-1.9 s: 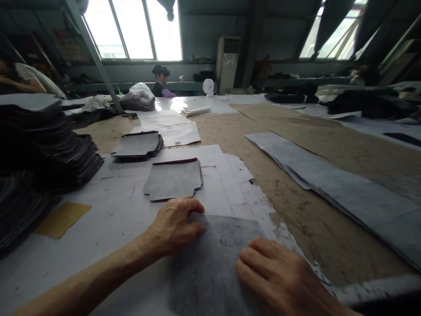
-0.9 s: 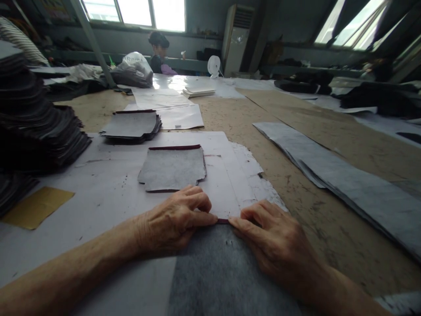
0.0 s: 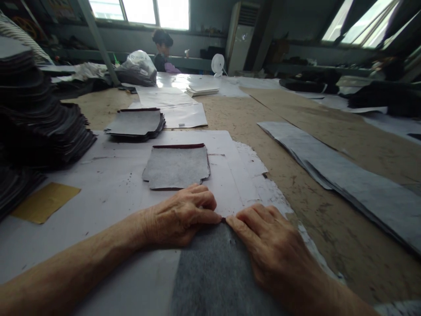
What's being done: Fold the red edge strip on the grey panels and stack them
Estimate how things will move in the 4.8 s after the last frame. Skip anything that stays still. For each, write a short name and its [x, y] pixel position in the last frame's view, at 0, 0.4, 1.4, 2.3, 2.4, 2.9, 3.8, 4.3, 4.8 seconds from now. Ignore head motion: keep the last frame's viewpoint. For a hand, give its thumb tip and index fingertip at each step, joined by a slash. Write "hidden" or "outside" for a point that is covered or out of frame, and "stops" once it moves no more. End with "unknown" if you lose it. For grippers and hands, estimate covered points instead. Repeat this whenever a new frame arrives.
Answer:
grey panel with red edge strip: [222, 276] [222, 277] [223, 267] [224, 261] [225, 262] [239, 280] [250, 271] [249, 268] [246, 266]
left hand: [202, 218]/[222, 226] [198, 215]/[210, 223] [182, 214]/[196, 223] [163, 251]/[183, 248] [163, 251]/[184, 248] [172, 232]/[190, 226] [257, 228]/[277, 229] [257, 239]/[278, 230] [261, 247]/[283, 231]
right hand: [246, 229]/[227, 226] [247, 232]/[225, 225] [219, 228]/[201, 219] [222, 231]/[190, 217] [220, 230]/[188, 218] [303, 251]/[279, 237] [308, 258]/[278, 233] [308, 257]/[278, 232] [321, 257]/[298, 234]

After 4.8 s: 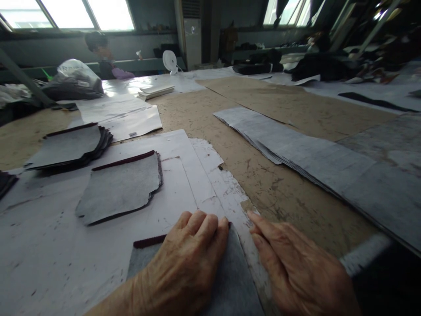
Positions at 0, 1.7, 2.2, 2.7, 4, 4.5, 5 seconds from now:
grey panel with red edge strip: [194, 283] [214, 250] [170, 236] [132, 212] [139, 182] stops
small bunch of unfolded grey panels: [391, 197] [391, 197] [391, 197] [391, 197] [391, 197] [391, 197] outside
left hand: [213, 251]/[233, 225] [207, 239]/[210, 227] [129, 226]/[116, 253] [70, 181]/[86, 188] unknown
right hand: [265, 243]/[244, 224] [218, 221]/[217, 232] [178, 191]/[186, 201] [146, 160]/[152, 166] [181, 173]/[178, 171] [391, 196]/[381, 196] outside

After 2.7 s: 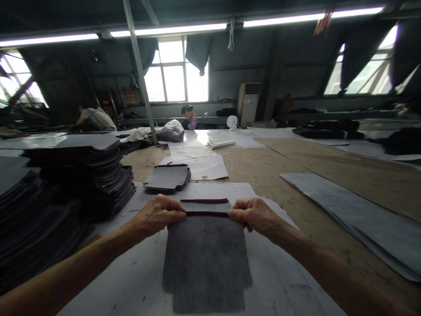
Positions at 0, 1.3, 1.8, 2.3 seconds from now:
grey panel with red edge strip: [207, 259] [206, 224] stops
right hand: [229, 212]/[233, 219] [262, 238]/[258, 234] unknown

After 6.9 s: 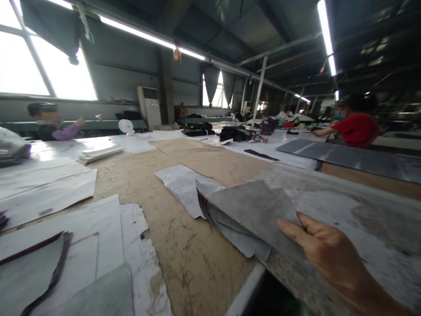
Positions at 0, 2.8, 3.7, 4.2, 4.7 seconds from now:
grey panel with red edge strip: [102, 298] outside hidden hidden hidden

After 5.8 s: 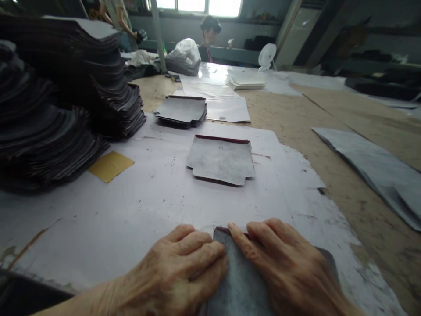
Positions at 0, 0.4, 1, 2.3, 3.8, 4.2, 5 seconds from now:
grey panel with red edge strip: [263, 285] [263, 283] [261, 279] [283, 308] [292, 292] [296, 294] [281, 306]
left hand: [217, 277]/[236, 267] [214, 276]/[226, 264] [218, 289]/[227, 258] [219, 255]/[237, 248] [312, 273]/[335, 261] [313, 274]/[333, 260] [273, 262]/[319, 262]
right hand: [258, 249]/[230, 227] [255, 244]/[221, 225] [254, 246]/[220, 225] outside/[326, 289] outside/[335, 266] [391, 310]/[358, 271] [392, 300]/[344, 260]

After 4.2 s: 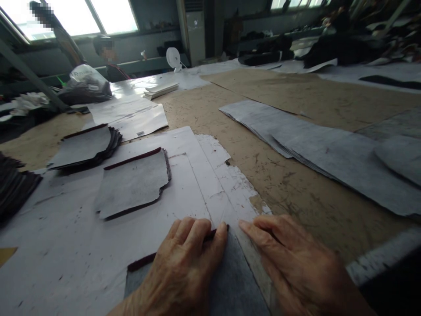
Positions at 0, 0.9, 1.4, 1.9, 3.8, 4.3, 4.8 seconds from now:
grey panel with red edge strip: [196, 288] [193, 315] outside [179, 262] [162, 178] stops
small bunch of unfolded grey panels: [403, 160] [403, 160] [403, 160] [403, 160] [403, 160] [403, 160] outside
left hand: [211, 254]/[228, 226] [184, 263]/[217, 236] [182, 250]/[190, 218] [168, 245]/[169, 257] unknown
right hand: [266, 243]/[240, 225] [263, 234]/[233, 221] [218, 231]/[217, 236] [188, 214]/[205, 228] [265, 265]/[272, 270] outside outside

